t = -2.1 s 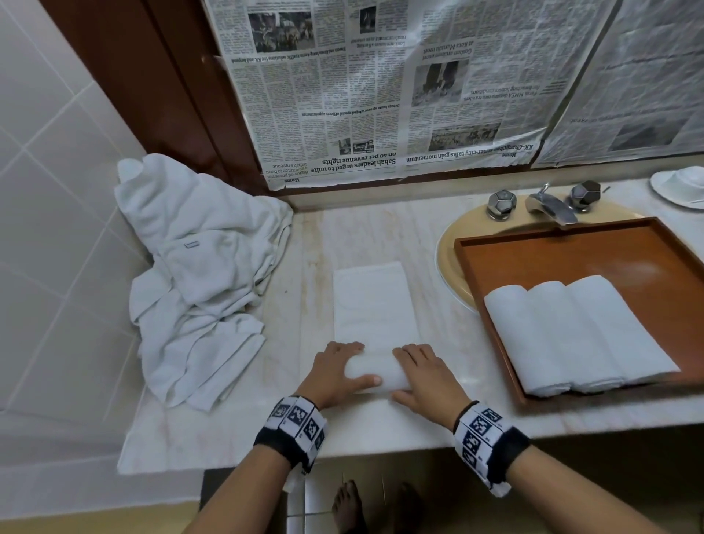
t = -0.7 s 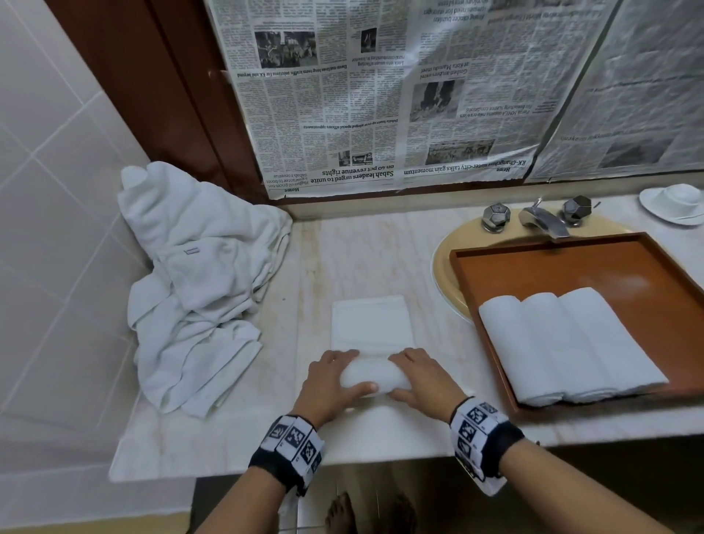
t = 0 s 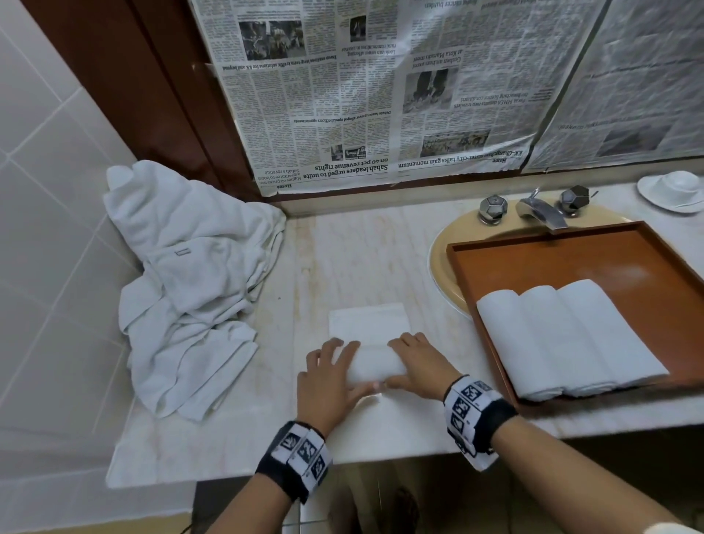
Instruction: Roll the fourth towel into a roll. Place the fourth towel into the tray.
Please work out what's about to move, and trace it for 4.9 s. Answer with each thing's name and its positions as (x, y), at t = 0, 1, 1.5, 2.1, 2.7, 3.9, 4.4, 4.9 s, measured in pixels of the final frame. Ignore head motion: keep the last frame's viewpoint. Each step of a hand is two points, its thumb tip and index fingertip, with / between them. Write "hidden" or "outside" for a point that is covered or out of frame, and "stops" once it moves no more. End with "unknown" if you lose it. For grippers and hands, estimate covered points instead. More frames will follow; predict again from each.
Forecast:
white hand towel: (371, 352) (368, 364) (372, 362) (383, 367) (542, 312) (662, 323) (668, 328) (670, 327)
left hand: (380, 383)/(354, 343) (371, 378)/(358, 354) (371, 385)/(353, 349) (373, 388)/(370, 360) (517, 326)/(524, 293) (660, 310)/(646, 292) (667, 313)/(651, 289) (670, 314)/(648, 286)
right hand: (383, 380)/(388, 344) (394, 400)/(390, 354) (382, 383)/(389, 357) (392, 390)/(402, 358) (550, 340)/(567, 305) (676, 329)/(671, 351) (679, 340)/(676, 353) (686, 342)/(677, 360)

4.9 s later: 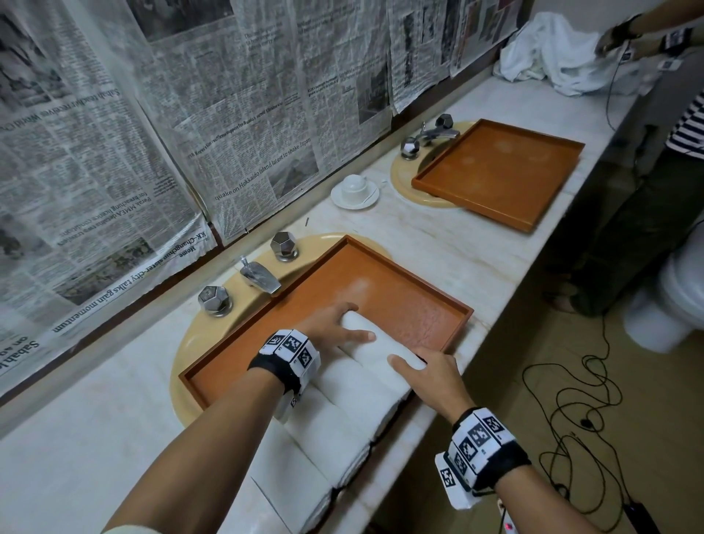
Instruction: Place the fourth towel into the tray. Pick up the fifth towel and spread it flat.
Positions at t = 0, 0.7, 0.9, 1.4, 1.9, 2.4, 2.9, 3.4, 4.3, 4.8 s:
left hand: (374, 335)/(358, 307) (310, 367)/(291, 333) (254, 418)/(234, 375) outside outside outside outside outside outside outside
right hand: (392, 357)/(401, 367) (362, 375)/(378, 332) (306, 412)/(325, 355) outside outside outside outside outside outside outside

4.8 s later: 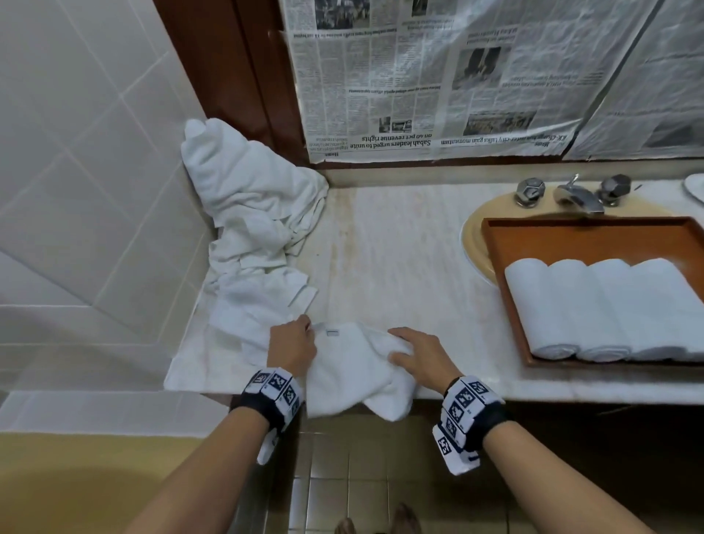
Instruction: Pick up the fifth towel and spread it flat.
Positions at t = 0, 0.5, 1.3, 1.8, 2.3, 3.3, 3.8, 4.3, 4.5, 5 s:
white hand towel with label: (347, 367) (387, 377) (399, 391) (406, 397) (379, 387) (381, 353) (390, 329) (391, 320) (388, 323) (381, 323)
left hand: (308, 329)/(306, 335) (367, 391)/(369, 394) (383, 397)/(385, 398) (350, 376)/(355, 377) (311, 321)/(314, 330) (295, 273)/(297, 277) (306, 207)/(307, 211) (330, 197)/(329, 204) (331, 201)/(330, 208) (357, 211)/(351, 208)
right hand: (394, 355)/(386, 339) (418, 409)/(413, 398) (456, 409)/(452, 400) (467, 411)/(466, 402) (476, 382)/(505, 390) (498, 282)/(500, 284) (472, 217)/(471, 220) (456, 205)/(455, 204) (451, 203)/(448, 206) (402, 219)/(405, 209)

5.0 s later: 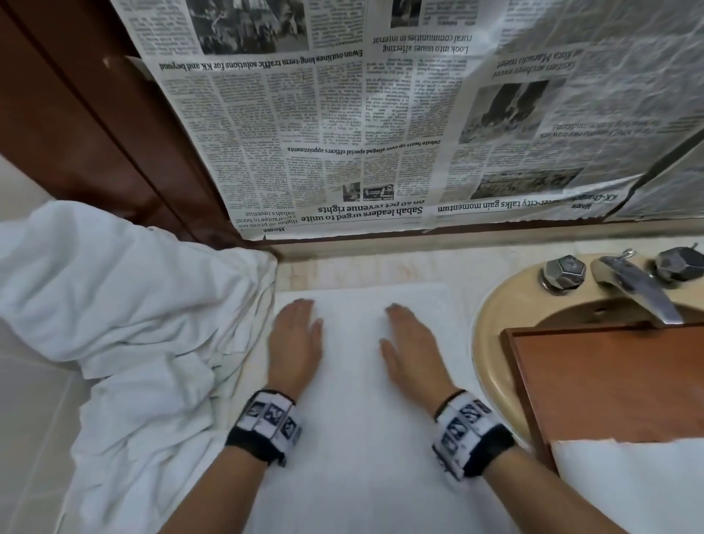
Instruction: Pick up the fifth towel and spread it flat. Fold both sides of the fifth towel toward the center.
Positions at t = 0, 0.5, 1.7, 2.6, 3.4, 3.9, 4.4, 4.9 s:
white hand towel with label: (363, 413) (372, 412) (381, 430) (395, 431) (332, 420) (332, 420) (336, 415) (333, 438)
left hand: (318, 320)/(309, 305) (313, 323)/(303, 297) (454, 327)/(464, 325) (464, 310)/(471, 310) (293, 328)/(291, 327) (286, 339)/(287, 324) (301, 326)/(296, 298) (296, 383)/(292, 348)
right hand: (386, 338)/(389, 310) (426, 315)/(436, 291) (471, 444)/(480, 428) (490, 410)/(494, 420) (289, 415)/(294, 419) (341, 366)/(340, 365) (362, 321)/(368, 294) (365, 380)/(371, 344)

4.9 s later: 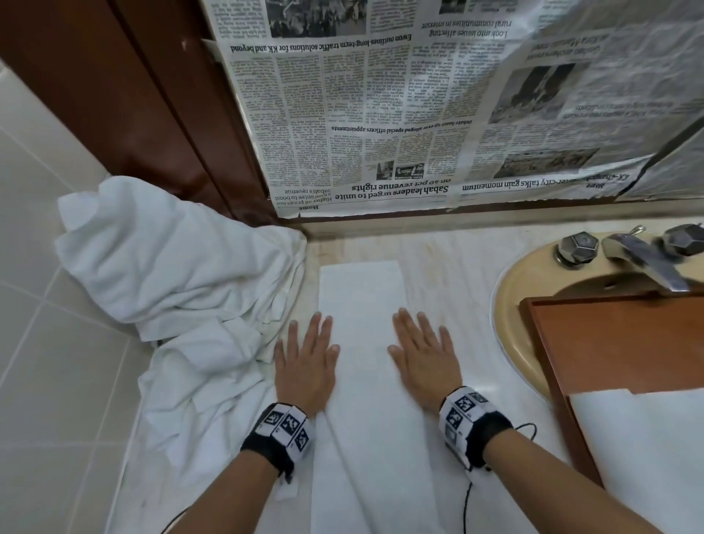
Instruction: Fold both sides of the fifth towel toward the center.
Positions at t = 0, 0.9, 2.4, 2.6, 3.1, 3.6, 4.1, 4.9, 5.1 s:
white hand towel with label: (368, 396) (373, 423) (403, 403) (404, 414) (397, 427) (388, 429) (389, 412) (390, 411) (396, 416)
left hand: (333, 347)/(326, 318) (348, 423)/(335, 379) (370, 344)/(378, 333) (381, 352)/(389, 335) (349, 358)/(356, 355) (337, 374)/(344, 363) (359, 361)/(355, 337) (361, 382)/(357, 348) (357, 399)/(352, 361)
right hand: (397, 345)/(401, 313) (396, 429)/(397, 395) (433, 351)/(435, 338) (441, 394)/(446, 385) (395, 427)/(404, 429) (339, 488)/(342, 475) (398, 373)/(394, 349) (413, 387)/(413, 351) (447, 397)/(447, 356)

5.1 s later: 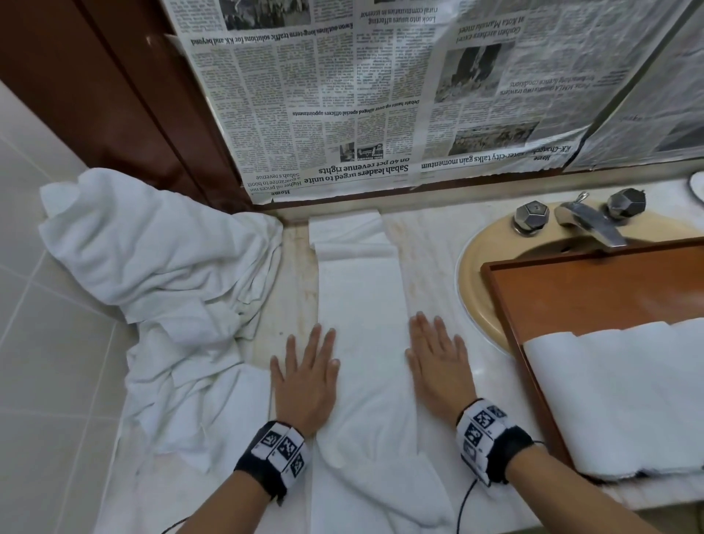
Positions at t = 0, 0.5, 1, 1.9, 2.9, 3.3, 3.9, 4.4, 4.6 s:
white hand towel with label: (368, 374) (378, 367) (384, 369) (373, 391) (381, 383) (383, 390) (383, 386) (382, 379) (383, 378)
left hand: (333, 361)/(328, 329) (353, 342)/(341, 314) (360, 337)/(353, 323) (337, 422)/(348, 412) (338, 444)/(342, 424) (335, 452)/(342, 437) (382, 461)/(372, 419) (376, 411)/(371, 374) (358, 401)/(347, 367)
right hand: (413, 352)/(414, 318) (402, 339)/(399, 309) (422, 333)/(424, 334) (382, 515)/(391, 506) (429, 454)/(443, 456) (437, 481)/(447, 492) (405, 468)/(404, 424) (387, 423)/(380, 378) (414, 388)/(415, 355)

